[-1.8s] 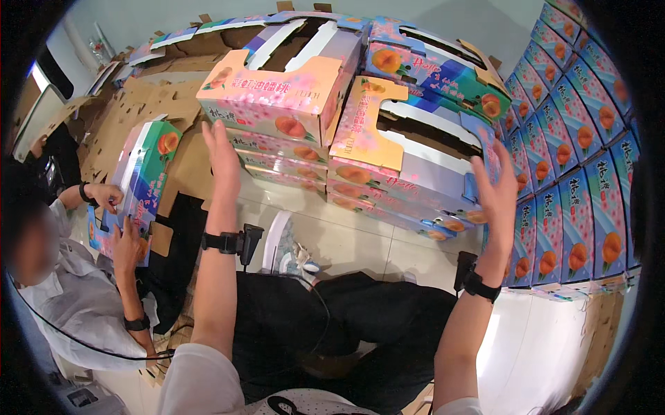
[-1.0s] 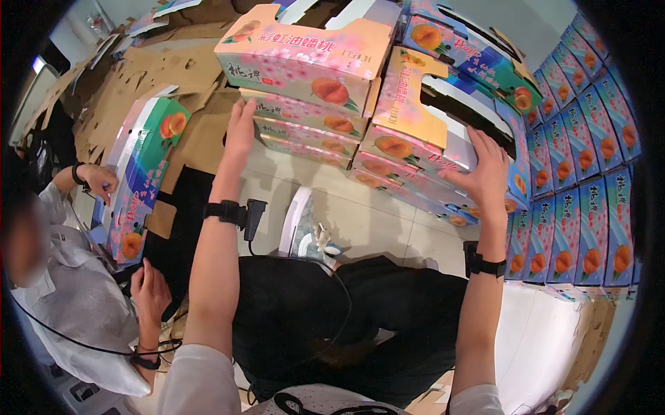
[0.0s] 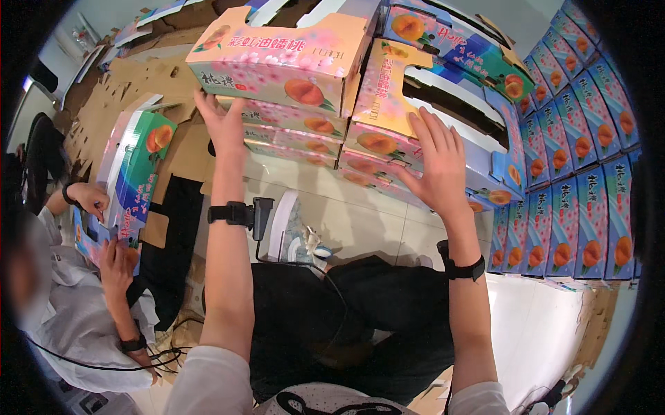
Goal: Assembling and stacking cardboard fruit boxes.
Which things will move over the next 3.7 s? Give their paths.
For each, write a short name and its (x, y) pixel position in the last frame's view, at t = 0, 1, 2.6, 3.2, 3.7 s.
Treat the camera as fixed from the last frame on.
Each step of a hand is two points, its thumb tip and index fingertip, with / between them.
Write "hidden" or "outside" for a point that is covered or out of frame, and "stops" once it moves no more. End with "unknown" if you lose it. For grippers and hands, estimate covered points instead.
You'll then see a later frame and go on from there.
left hand: (240, 96)/(207, 87) (286, 85)/(263, 49) (290, 87)/(283, 61) (289, 83)/(280, 58) (343, 109)/(324, 60)
right hand: (399, 167)/(414, 118) (421, 160)/(446, 110) (489, 140)/(504, 131) (501, 149)/(516, 147) (467, 139)/(483, 127)

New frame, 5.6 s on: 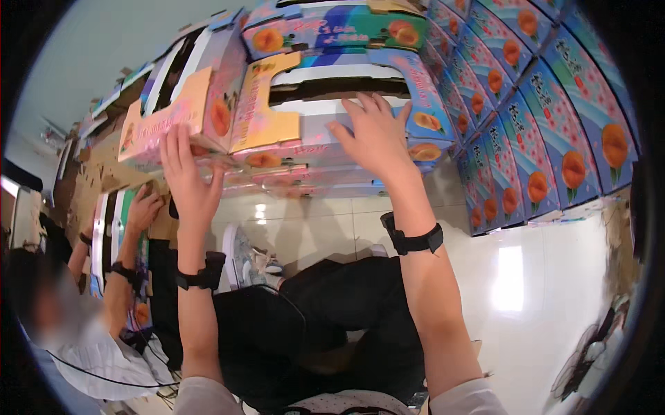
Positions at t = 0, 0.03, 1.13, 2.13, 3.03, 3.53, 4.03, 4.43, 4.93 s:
left hand: (213, 161)/(181, 126) (213, 162)/(181, 125) (218, 158)/(184, 123) (207, 157)/(177, 123) (191, 153)/(162, 128) (192, 152)/(162, 128) (200, 153)/(171, 126) (210, 154)/(180, 125) (210, 153)/(179, 125)
right hand: (337, 127)/(351, 99) (334, 127)/(347, 99) (331, 125)/(343, 99) (542, 248)/(536, 247) (536, 228)/(535, 223) (526, 218)/(525, 211) (486, 241)/(498, 228) (478, 218)/(501, 219) (479, 218)/(503, 227)

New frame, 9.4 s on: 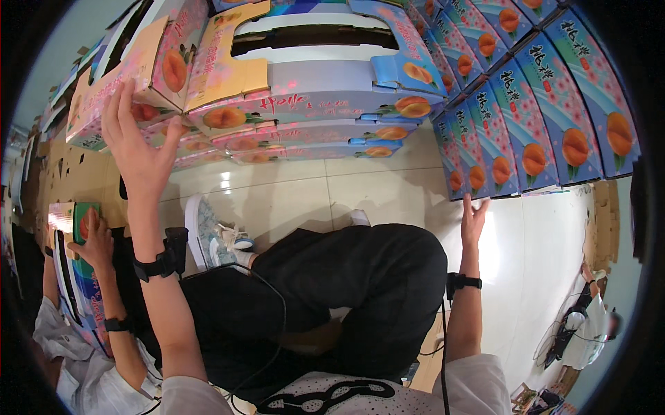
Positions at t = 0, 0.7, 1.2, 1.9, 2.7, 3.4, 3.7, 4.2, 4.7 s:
colorful peach-print cardboard box: (79, 272) (79, 272) (79, 272) (79, 272) (98, 52) (131, 149) (139, 114) (127, 116) (102, 138)
right hand: (468, 197)/(489, 196) (493, 179)/(531, 190) (493, 180)/(533, 190) (492, 192)/(525, 199) outside (493, 69)/(487, 52) (321, 268)/(291, 181) (352, 217)/(296, 174) (439, 184)/(454, 121)

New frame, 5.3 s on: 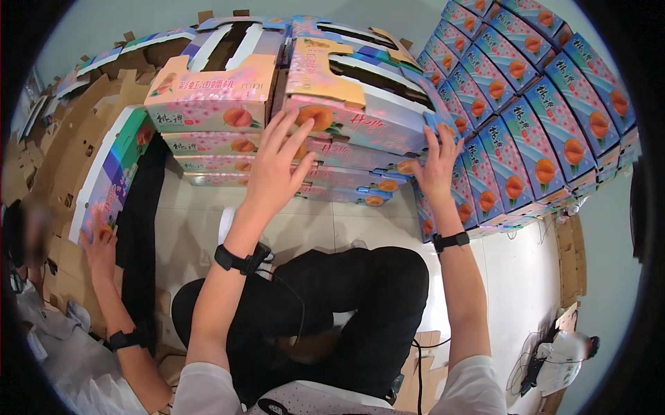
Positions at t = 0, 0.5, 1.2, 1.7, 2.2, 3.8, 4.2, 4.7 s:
colorful peach-print cardboard box: (364, 95) (367, 91) (358, 104) (366, 101) (371, 97) (355, 77) stops
left hand: (311, 155)/(308, 118) (285, 146)/(281, 111) (271, 131)/(260, 79) (293, 127)/(288, 83) (300, 130)/(305, 83) (284, 125)/(285, 102) stops
right hand: (419, 160)/(427, 128) (427, 136)/(448, 113) (440, 129)/(432, 131) (436, 129)/(430, 133) (435, 128)/(430, 134) (411, 58)/(418, 65) (402, 64)/(408, 62) (406, 65)/(417, 69)

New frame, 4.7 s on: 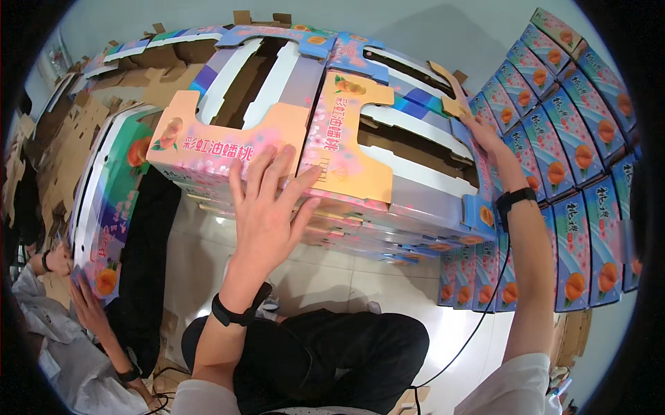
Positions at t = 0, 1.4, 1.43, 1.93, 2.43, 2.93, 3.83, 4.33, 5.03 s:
colorful peach-print cardboard box: (403, 158) (405, 172) (407, 173) (403, 168) stops
left hand: (312, 201)/(313, 171) (304, 205)/(296, 169) (303, 205)/(297, 168) (277, 196)/(261, 151) (264, 187)/(248, 149) (279, 196)/(300, 166) (288, 202)/(302, 166) (289, 202)/(300, 165) (302, 202)/(295, 163)
right hand: (461, 116)/(471, 118) (479, 220)/(470, 215) (481, 221)/(473, 217) (492, 237)/(481, 220) (489, 234)/(478, 218) stops

